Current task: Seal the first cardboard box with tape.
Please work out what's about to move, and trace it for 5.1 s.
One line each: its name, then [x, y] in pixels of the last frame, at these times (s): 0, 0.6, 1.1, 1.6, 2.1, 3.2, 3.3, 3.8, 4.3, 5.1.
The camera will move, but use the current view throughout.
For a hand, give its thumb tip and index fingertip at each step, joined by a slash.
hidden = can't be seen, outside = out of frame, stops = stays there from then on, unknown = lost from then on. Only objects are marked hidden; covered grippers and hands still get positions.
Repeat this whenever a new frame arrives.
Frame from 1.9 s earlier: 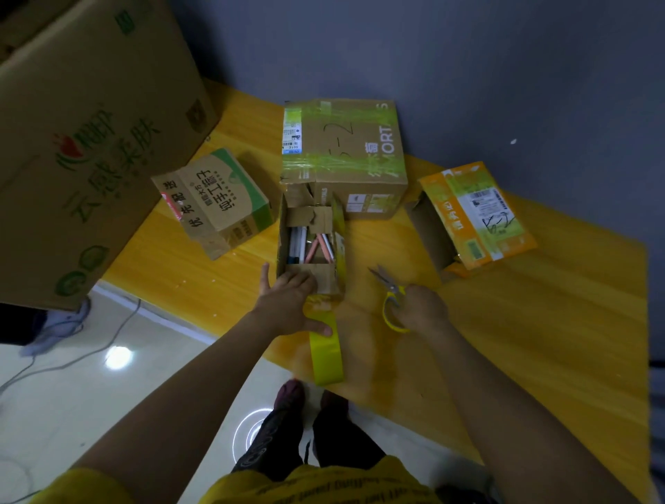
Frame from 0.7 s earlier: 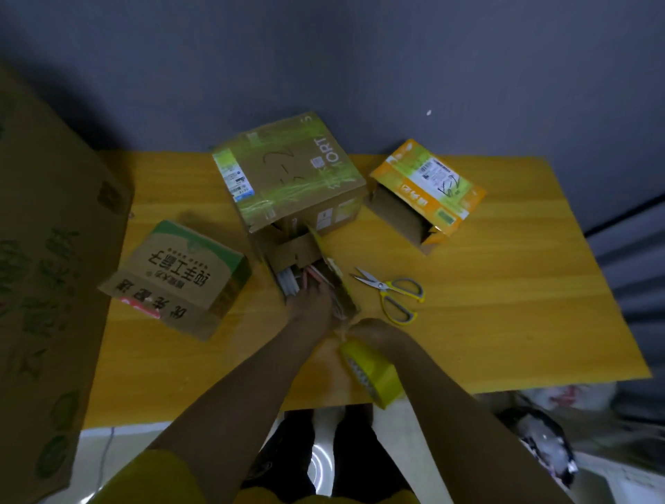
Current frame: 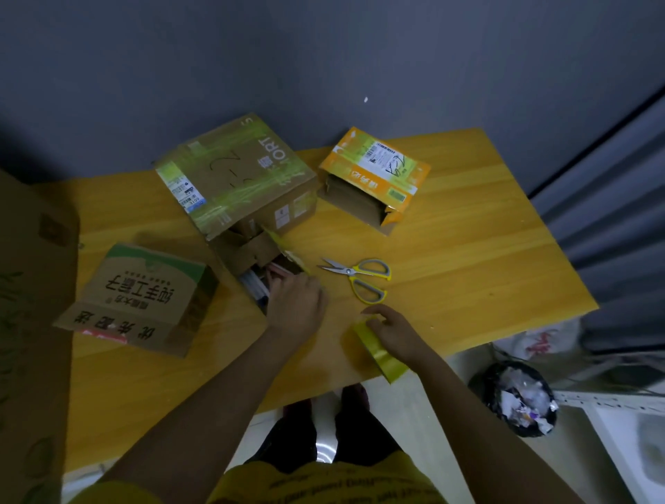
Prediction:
small open cardboard box with pens: [268, 274] [281, 279] [281, 279] [281, 279] [276, 278] [267, 283] [268, 283] [273, 279] [286, 275] [286, 286]
yellow tape roll: [381, 348] [446, 293] [491, 258] stops
left hand: [327, 284]/[313, 289] [435, 267]/[433, 270] [419, 262]/[419, 264] [414, 260]/[408, 263] [292, 292]/[295, 278] [278, 295]/[277, 270] [279, 295]/[275, 265] [302, 306]/[294, 298] [311, 307]/[305, 316] [251, 294]/[247, 297]
right hand: [367, 317]/[361, 317] [443, 285]/[434, 261] [477, 268]/[474, 239] [435, 270]/[432, 252] [332, 323]/[324, 325] [298, 327]/[286, 296] [299, 326]/[290, 295] [297, 305]/[292, 294] [311, 306]/[320, 293] [321, 301]/[312, 298]

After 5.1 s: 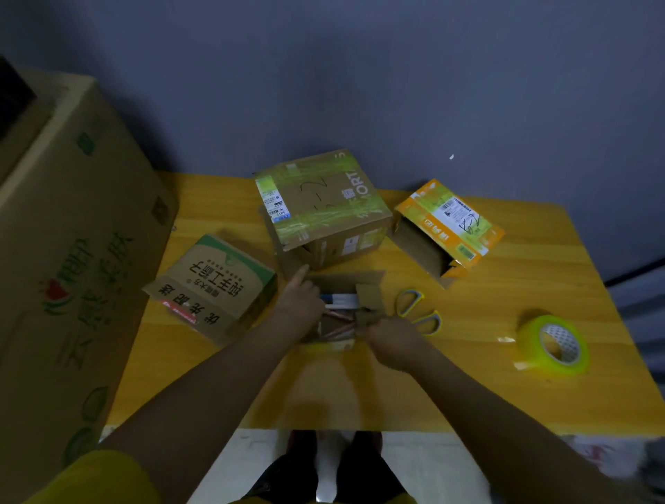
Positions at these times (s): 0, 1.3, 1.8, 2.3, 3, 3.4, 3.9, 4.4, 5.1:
small open cardboard box with pens: [339, 311] [330, 319] [334, 319] [322, 316] stops
yellow tape roll: [553, 345] [553, 345] [553, 345] [548, 342] [529, 348] [550, 336] [471, 334] [409, 399] [333, 409]
left hand: [308, 309]/[302, 310] [283, 314]/[279, 312] [323, 315]/[315, 277] [491, 314]/[498, 295] [518, 336]/[516, 335] [563, 323]/[560, 325] [465, 315]/[475, 317] [377, 329]/[371, 337] [328, 336]/[331, 334]
right hand: [372, 335]/[361, 329] [386, 354]/[387, 332] [395, 332]/[408, 309] [543, 355]/[551, 333] [538, 355]/[534, 334] [582, 343]/[590, 347] [501, 333]/[511, 344] [399, 373]/[410, 385] [330, 381]/[343, 371]

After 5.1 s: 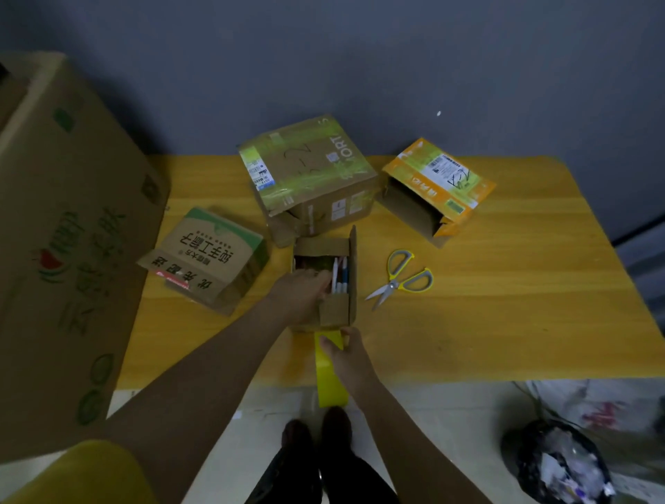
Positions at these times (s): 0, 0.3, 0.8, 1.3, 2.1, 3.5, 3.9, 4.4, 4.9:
yellow tape roll: [331, 368] [331, 364] [356, 348] [355, 345] [332, 357] [344, 339] [343, 338] [334, 327] [327, 324]
left hand: [317, 294]/[318, 291] [317, 289]/[321, 287] [321, 290]/[313, 290] [325, 287]/[314, 291] [315, 290]/[303, 288] [317, 283]/[305, 282] [313, 284]/[301, 280] [315, 281]/[307, 277] [315, 281]/[307, 277]
right hand: [320, 335]/[336, 328] [320, 330]/[337, 312] [332, 320]/[342, 305] [340, 308]/[349, 302] [329, 315]/[329, 301] [335, 306]/[343, 293] [335, 306]/[343, 297] [331, 300]/[346, 293] [328, 300]/[340, 293]

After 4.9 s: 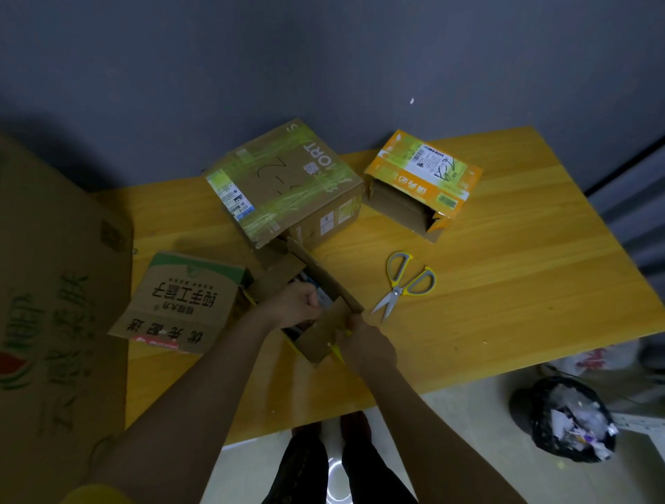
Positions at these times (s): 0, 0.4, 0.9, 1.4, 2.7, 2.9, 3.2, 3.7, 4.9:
yellow tape roll: [341, 353] [338, 353] [341, 354] [341, 354] [347, 359] [362, 364] [361, 361] [364, 368] [377, 368]
left hand: [319, 309]/[312, 309] [324, 311]/[316, 309] [332, 320]/[323, 312] [329, 319]/[318, 314] [321, 308]/[326, 318] [319, 307]/[324, 307] [326, 311]/[327, 306] [328, 310]/[322, 288] [354, 331]/[333, 313]
right hand: [337, 327]/[347, 315] [336, 327]/[349, 315] [337, 327]/[349, 316] [338, 328]/[348, 318] [339, 327]/[351, 322] [335, 331]/[348, 325] [352, 344]/[352, 331] [345, 337]/[361, 339] [408, 283]/[393, 269]

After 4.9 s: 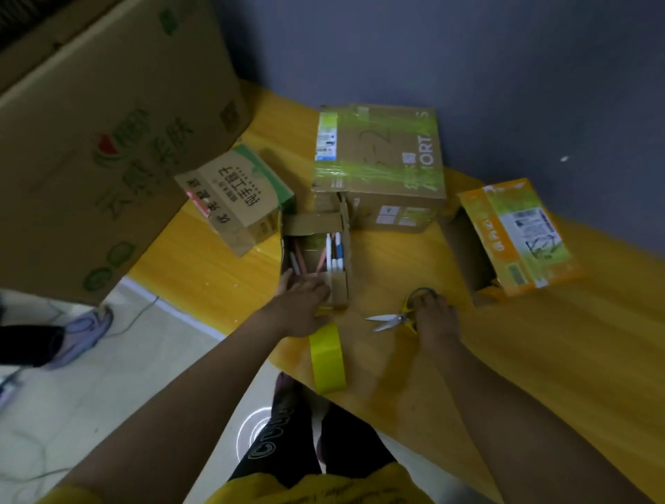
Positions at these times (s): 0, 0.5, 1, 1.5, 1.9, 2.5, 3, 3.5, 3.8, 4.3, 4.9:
small open cardboard box with pens: [316, 257] [313, 264] [311, 266] [311, 266] [311, 264] [309, 267] [346, 274] [350, 273] [349, 275] [335, 259] [338, 261]
yellow-handled scissors: [405, 316] [396, 347] [367, 338] [355, 327] [411, 327] [401, 330] stops
yellow tape roll: [327, 356] [328, 363] [327, 369] [320, 364] [327, 365] [332, 366] [382, 370] [377, 378] [374, 382] [383, 415] [473, 378]
left hand: [332, 312]/[330, 287] [338, 342]/[326, 285] [337, 345]/[331, 284] [331, 340]/[323, 280] [335, 339]/[326, 292] [335, 334]/[325, 301] [338, 311]/[345, 301] [345, 311]/[362, 294] [346, 314]/[358, 308] [313, 335]/[330, 320] [337, 308]/[351, 290]
right hand: [418, 319]/[415, 297] [393, 357]/[398, 350] [352, 339]/[381, 343] [352, 337]/[370, 328] [409, 328]/[424, 336] [332, 339]/[329, 353] [382, 350]/[386, 357] [372, 347]/[380, 372] [371, 344]/[379, 376] [377, 381]/[396, 416] [433, 389]/[460, 384]

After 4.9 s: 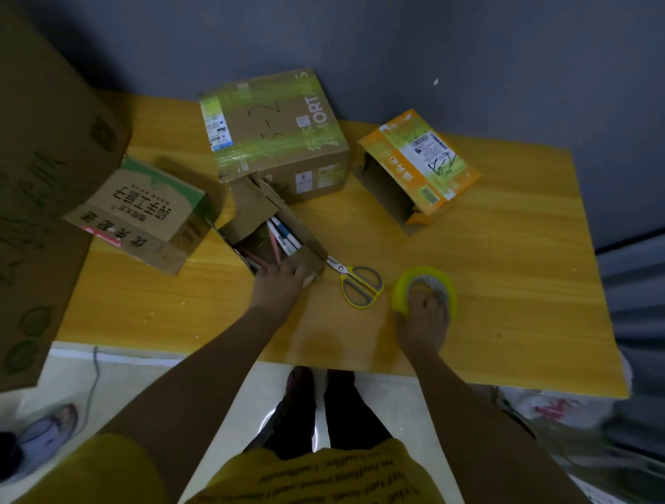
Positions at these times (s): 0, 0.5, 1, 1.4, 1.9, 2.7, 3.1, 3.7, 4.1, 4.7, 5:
small open cardboard box with pens: [272, 240] [270, 241] [260, 249] [268, 241] [271, 244] [276, 245] [275, 245] [275, 244] [270, 244] [281, 248] [279, 246]
yellow tape roll: [424, 296] [398, 282] stops
left hand: [287, 283]/[295, 262] [281, 288]/[272, 257] [273, 292]/[243, 259] [283, 262]/[278, 260] [288, 283]/[267, 273] [286, 288]/[264, 267] [272, 289]/[254, 249] [271, 298]/[261, 262] [277, 290]/[265, 257] [276, 295]/[265, 266] [283, 278]/[281, 274]
right hand: [396, 319]/[416, 305] [306, 273]/[291, 266] [287, 267]/[273, 258] [289, 263]/[280, 265] [284, 274]/[279, 258] [288, 296]/[278, 254] [287, 302]/[291, 264] [280, 291]/[277, 249] [270, 281]/[270, 251] [286, 274]/[273, 263] [298, 266]/[294, 277]

